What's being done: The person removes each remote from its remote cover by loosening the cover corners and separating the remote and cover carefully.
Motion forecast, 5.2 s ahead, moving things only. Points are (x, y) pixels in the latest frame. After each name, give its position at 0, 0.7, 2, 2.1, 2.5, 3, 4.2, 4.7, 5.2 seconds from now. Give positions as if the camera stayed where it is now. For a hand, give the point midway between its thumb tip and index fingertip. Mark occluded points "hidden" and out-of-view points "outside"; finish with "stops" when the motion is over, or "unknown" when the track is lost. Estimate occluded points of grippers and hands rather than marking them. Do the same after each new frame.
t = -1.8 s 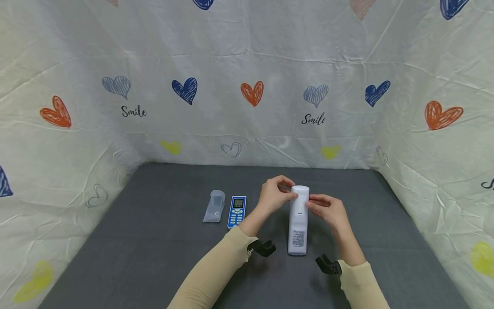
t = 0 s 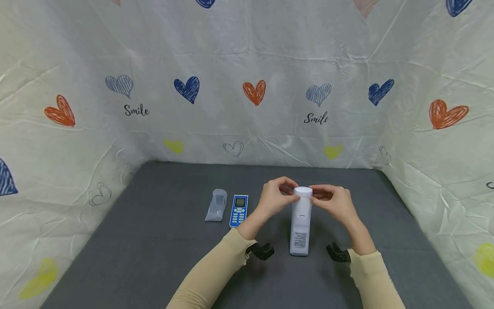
white remote control: (301, 221) (302, 221) (303, 223) (303, 223) (299, 224) (300, 224) (301, 208) (302, 212) (301, 214)
translucent remote cover: (301, 222) (302, 223) (303, 224) (303, 225) (299, 225) (300, 225) (301, 209) (301, 213) (300, 216)

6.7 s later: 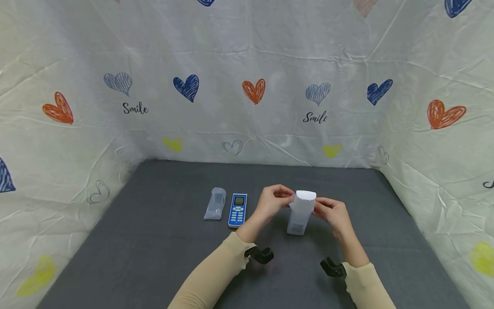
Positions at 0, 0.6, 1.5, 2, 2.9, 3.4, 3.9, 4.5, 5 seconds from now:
translucent remote cover: (299, 217) (298, 223) (298, 225) stops
left hand: (278, 194) (276, 206) (274, 212) (273, 214) (271, 218) stops
right hand: (297, 200) (294, 210) (292, 215) (291, 217) (289, 221) stops

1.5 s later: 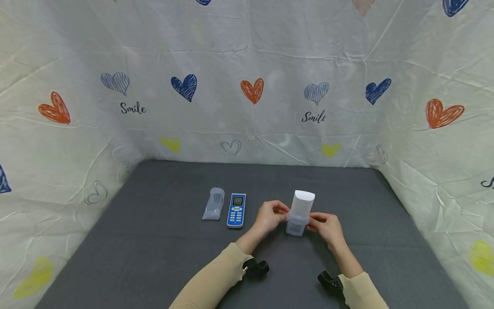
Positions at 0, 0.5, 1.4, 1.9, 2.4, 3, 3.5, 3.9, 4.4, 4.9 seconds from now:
right hand: (290, 214) (289, 217) (288, 221) (289, 223) (288, 222) (288, 222) (288, 222) (290, 216) (294, 204) (286, 197)

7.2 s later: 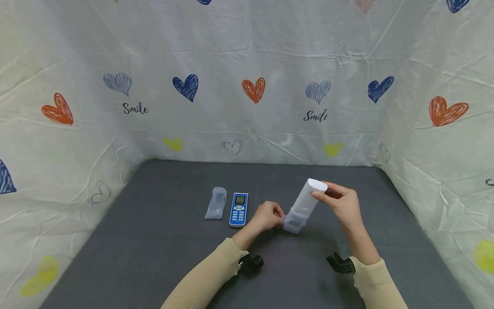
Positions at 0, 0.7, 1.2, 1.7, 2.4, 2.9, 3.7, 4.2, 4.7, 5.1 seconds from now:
white remote control: (306, 203) (308, 202) (309, 202) (311, 199) (314, 201) (316, 203) (319, 214) (315, 224) (311, 226) (311, 226)
translucent remote cover: (295, 221) (296, 222) (297, 221) (295, 215) (294, 211) (291, 207) (293, 198) stops
left hand: (267, 218) (269, 218) (268, 217) (267, 210) (268, 206) (266, 202) (264, 191) (265, 188) stops
right hand: (300, 187) (303, 186) (305, 185) (309, 188) (313, 192) (314, 200) (318, 210) (311, 227) (308, 233) (306, 234)

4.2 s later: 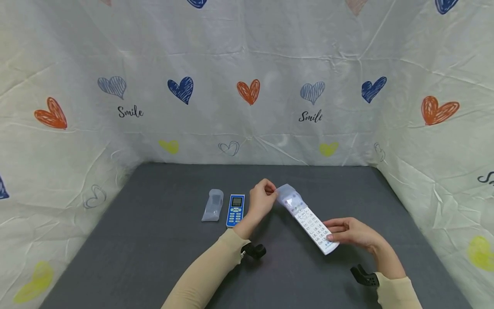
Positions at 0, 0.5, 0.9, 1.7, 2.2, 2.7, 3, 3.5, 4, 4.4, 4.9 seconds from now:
translucent remote cover: (289, 198) (290, 199) (289, 197) (287, 196) (286, 196) (286, 195) (284, 194) (283, 193) (281, 193) stops
left hand: (261, 189) (262, 187) (261, 186) (259, 185) (258, 184) (257, 184) (256, 183) (255, 183) (254, 183) stops
right hand: (308, 227) (304, 234) (303, 234) (303, 233) (304, 234) stops

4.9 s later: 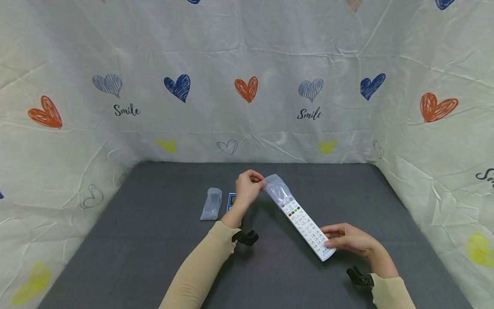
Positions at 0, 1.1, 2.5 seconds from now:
white remote control: (306, 227) (315, 221) (299, 210)
translucent remote cover: (277, 190) (272, 187) (274, 208)
left hand: (250, 179) (244, 176) (254, 191)
right hand: (304, 235) (310, 229) (288, 220)

